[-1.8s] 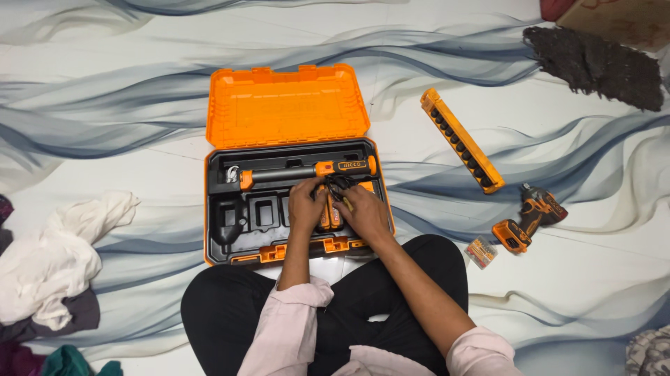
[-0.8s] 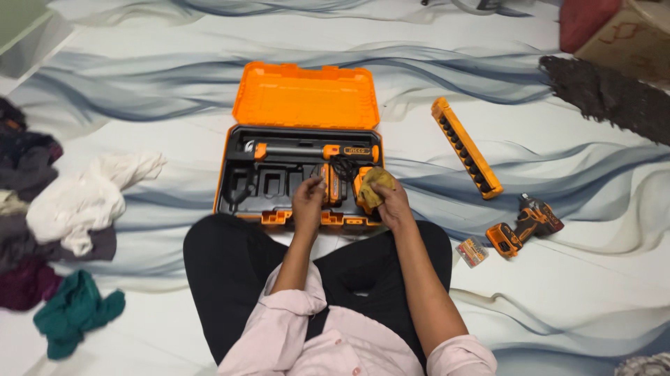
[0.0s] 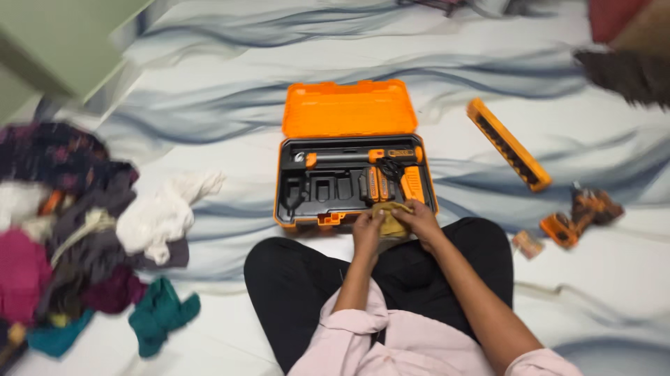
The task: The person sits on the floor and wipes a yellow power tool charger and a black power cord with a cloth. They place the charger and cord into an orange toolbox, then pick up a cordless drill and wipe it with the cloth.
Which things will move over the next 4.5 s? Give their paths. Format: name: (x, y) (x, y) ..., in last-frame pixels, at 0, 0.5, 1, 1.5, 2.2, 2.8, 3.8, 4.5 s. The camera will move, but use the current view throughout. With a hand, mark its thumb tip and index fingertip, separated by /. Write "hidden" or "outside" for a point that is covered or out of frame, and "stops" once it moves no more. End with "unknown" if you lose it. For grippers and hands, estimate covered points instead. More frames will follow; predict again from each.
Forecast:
yellow cloth: (392, 220) (374, 210) (373, 205) (371, 206) (370, 206) (369, 203) (400, 205) (405, 216)
coiled black power cord: (390, 167) (403, 175) (419, 162) (400, 163) (393, 165) (396, 164) stops
left hand: (378, 212)/(379, 210) (365, 207)/(367, 202) (363, 200)/(365, 197) (362, 201)/(363, 198) (361, 201)/(364, 198) (363, 199)/(363, 195) (382, 198)/(380, 197) (393, 215)/(394, 213)
right hand: (391, 210)/(394, 206) (395, 183)/(408, 172) (411, 156)/(417, 166) (398, 150)/(406, 153) (389, 167)/(389, 144) (396, 163)/(402, 138) (412, 192)/(406, 190) (409, 199)/(405, 198)

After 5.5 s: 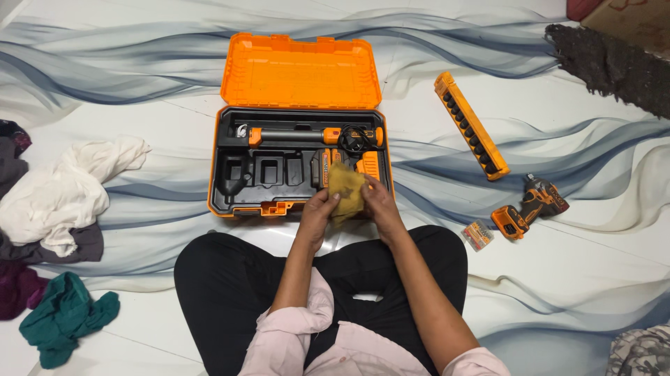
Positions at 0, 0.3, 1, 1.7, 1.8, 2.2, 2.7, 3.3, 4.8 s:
yellow cloth: (345, 192) (346, 194) (357, 200) (357, 188) (363, 185) (454, 180) (556, 267) (551, 232) (392, 260)
orange and black cordless drill: (530, 208) (530, 208) (530, 208) (530, 208) (530, 208) (530, 208) (530, 208) (543, 216) (371, 236)
left hand: (337, 195)/(345, 189) (338, 195)/(329, 179) (348, 207)/(343, 192) (357, 193)/(349, 181) (362, 191)/(354, 179) (447, 193)/(440, 171) (546, 265)/(538, 248) (524, 227)/(513, 210) (311, 187)/(373, 176)
right hand: (365, 186)/(362, 175) (360, 190)/(362, 174) (363, 205)/(367, 194) (369, 187)/(358, 185) (376, 186)/(362, 184) (453, 180)/(449, 173) (555, 264)/(555, 259) (542, 218)/(538, 228) (369, 272)/(365, 254)

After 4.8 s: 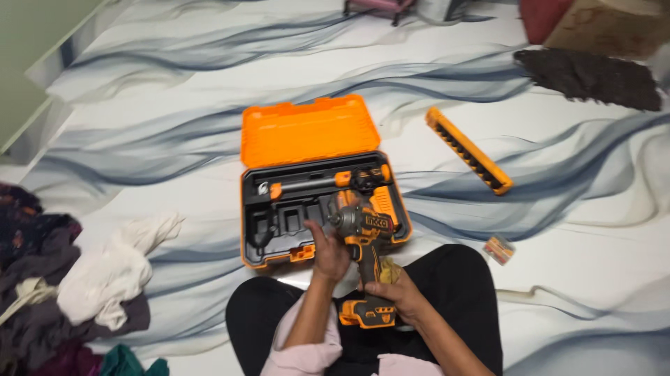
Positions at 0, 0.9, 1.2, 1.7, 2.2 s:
yellow cloth: (388, 274) (321, 235) (347, 220) (344, 218) (333, 223)
orange and black cordless drill: (366, 256) (346, 277) stops
left hand: (308, 219)/(359, 203) (309, 215)/(341, 216) (320, 213)/(345, 218) (325, 211)/(349, 215) (330, 214)/(351, 222)
right hand: (370, 287)/(365, 273) (320, 239)/(312, 224) (348, 226)/(333, 208) (348, 222)/(329, 206) (340, 226)/(318, 209)

